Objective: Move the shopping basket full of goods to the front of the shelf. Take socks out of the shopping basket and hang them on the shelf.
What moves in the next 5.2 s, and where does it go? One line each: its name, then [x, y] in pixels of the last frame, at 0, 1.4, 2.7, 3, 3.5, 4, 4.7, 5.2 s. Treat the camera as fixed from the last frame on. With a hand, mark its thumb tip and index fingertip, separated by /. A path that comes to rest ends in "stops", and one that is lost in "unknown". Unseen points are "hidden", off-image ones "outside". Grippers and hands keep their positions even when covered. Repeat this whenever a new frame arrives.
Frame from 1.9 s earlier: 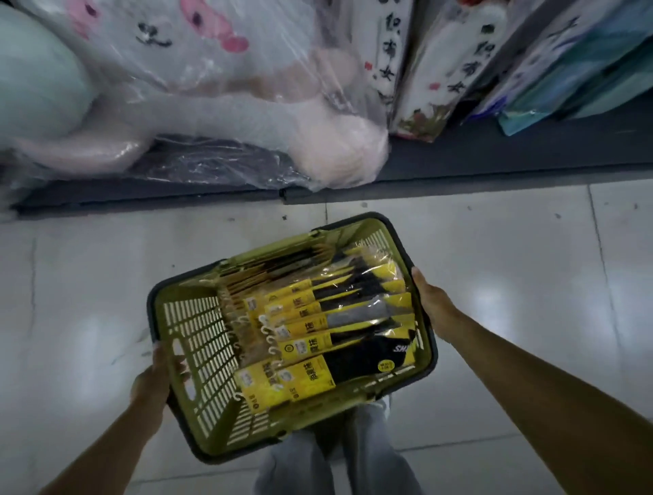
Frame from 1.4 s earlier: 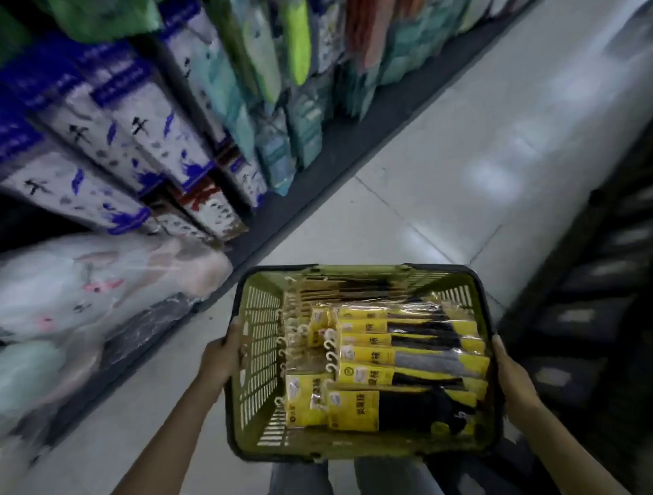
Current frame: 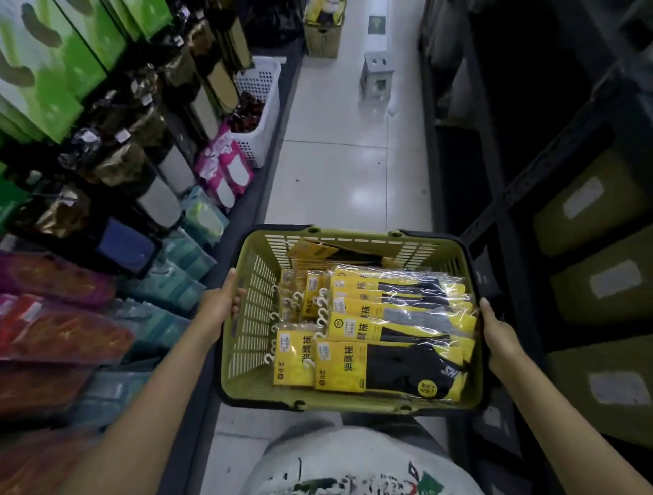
green shopping basket: [352, 318] outside outside outside outside [318, 38] [320, 72] [322, 71]
left hand: [236, 267]/[247, 294] outside outside outside outside [310, 48]/[318, 48] [309, 81]/[316, 86] [315, 57]/[312, 69]
right hand: [479, 297]/[461, 317] outside outside outside outside [308, 16]/[313, 25] [310, 47]/[312, 55] [317, 52]/[311, 56]

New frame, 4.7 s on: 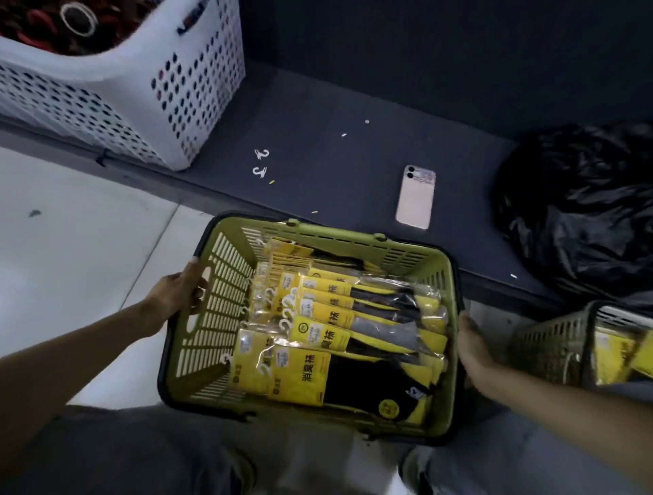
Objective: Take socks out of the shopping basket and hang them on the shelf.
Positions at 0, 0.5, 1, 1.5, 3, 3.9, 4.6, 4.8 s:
green shopping basket: [318, 329] [319, 314] stops
yellow pack of black socks with white lettering: hidden hidden [345, 321] [342, 286] outside outside outside hidden
yellow pack of gray socks: [365, 327] [365, 327] hidden hidden hidden hidden outside outside
left hand: [202, 257]/[210, 291] [291, 295]/[284, 285] [300, 366]/[276, 319] [330, 286]/[327, 247] unknown
right hand: [466, 314]/[447, 320] [362, 320]/[363, 295] [335, 372]/[333, 322] [353, 299]/[362, 246] unknown

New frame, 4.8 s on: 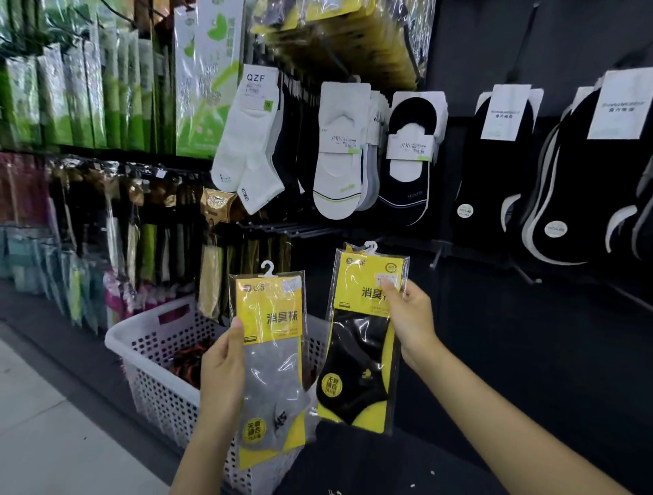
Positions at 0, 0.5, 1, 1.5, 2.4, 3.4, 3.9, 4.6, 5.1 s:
yellow pack of black socks with small emblem: [363, 340] [358, 319] [364, 302] [364, 302] hidden hidden hidden hidden hidden
yellow pack of gray socks: [271, 365] [274, 370] [300, 373] [352, 362] [366, 298] [366, 298] [366, 298] [366, 298] hidden
yellow pack of black socks: hidden hidden hidden hidden hidden outside outside [378, 416] [355, 338]
yellow pack of black socks: hidden hidden hidden hidden hidden hidden hidden [326, 405] [267, 358]
left hand: [240, 318]/[268, 338] [241, 320]/[254, 359] [271, 324]/[290, 349] [328, 318]/[329, 306] [351, 328]/[338, 313] outside outside [330, 338]/[334, 331] [248, 290]/[243, 311]
right hand: [382, 276]/[375, 274] [371, 277]/[368, 286] [363, 306]/[354, 312] [377, 295]/[374, 291] [398, 328]/[405, 323] outside outside [399, 343]/[394, 334] [372, 275]/[373, 273]

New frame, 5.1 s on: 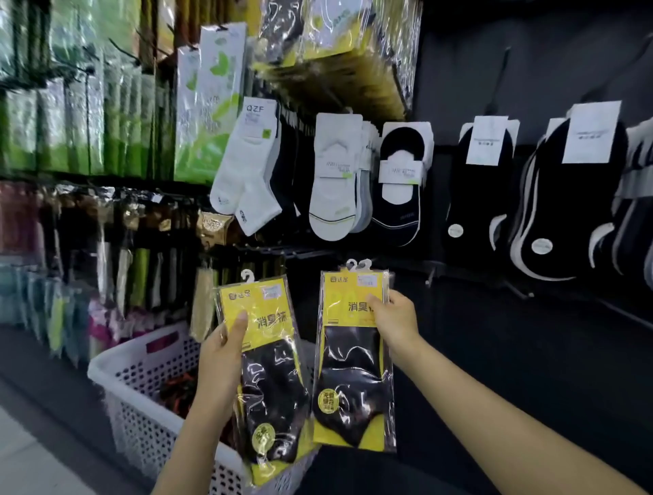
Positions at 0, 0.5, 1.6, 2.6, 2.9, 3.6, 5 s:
yellow pack of black socks: [354, 359] [363, 331] [366, 269] hidden hidden hidden hidden
yellow pack of black socks: [267, 378] [281, 379] [353, 352] [371, 268] [371, 268] hidden hidden
yellow pack of black socks: hidden hidden [276, 357] [343, 378] [353, 364] [350, 343] [350, 343]
left hand: [247, 309]/[241, 331] [266, 318]/[256, 334] [270, 284]/[266, 304] [330, 305]/[341, 313] [330, 305]/[330, 301] [339, 344]/[329, 335] outside
right hand: [369, 294]/[370, 293] [385, 310]/[388, 320] [368, 291]/[370, 290] [361, 312]/[360, 305] [374, 297]/[373, 296] [386, 333]/[389, 333] outside

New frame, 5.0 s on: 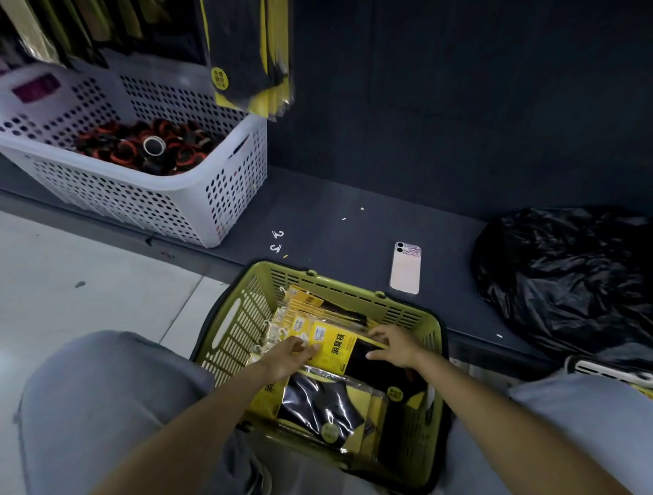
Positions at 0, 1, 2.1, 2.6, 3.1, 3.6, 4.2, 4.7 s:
yellow pack of black socks with red logo: [352, 357] [336, 318] [254, 105] [231, 26] outside outside hidden hidden
yellow pack of black socks with blue logo: hidden hidden [159, 114] [73, 38] [118, 56] [184, 83] [235, 28] [236, 24]
yellow pack of white socks: hidden hidden hidden hidden hidden hidden [63, 33] [64, 49]
left hand: [319, 343]/[307, 346] [329, 319]/[326, 286] [123, 48]/[126, 88] outside/[43, 18] outside/[95, 46] outside/[161, 12] outside outside
right hand: [364, 355]/[368, 337] [336, 322]/[349, 292] [276, 42]/[272, 54] outside outside/[268, 0] outside outside outside

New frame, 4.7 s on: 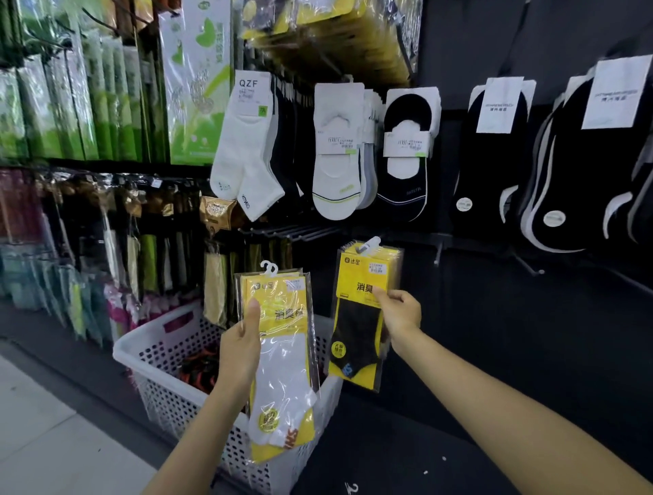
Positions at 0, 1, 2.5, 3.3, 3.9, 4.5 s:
yellow pack of black socks with blue logo: [361, 318] [371, 266] hidden hidden hidden hidden
yellow pack of white socks: [280, 365] [362, 367] [371, 262] hidden hidden hidden
yellow pack of black socks: hidden [303, 351] [365, 358] [359, 319] [353, 305] [353, 305]
left hand: [256, 298]/[245, 336] [295, 302]/[276, 341] [340, 310]/[339, 305] [339, 305]/[334, 302] outside outside
right hand: [376, 285]/[379, 294] [384, 307]/[381, 310] [381, 306]/[380, 307] [379, 292]/[384, 297] outside outside

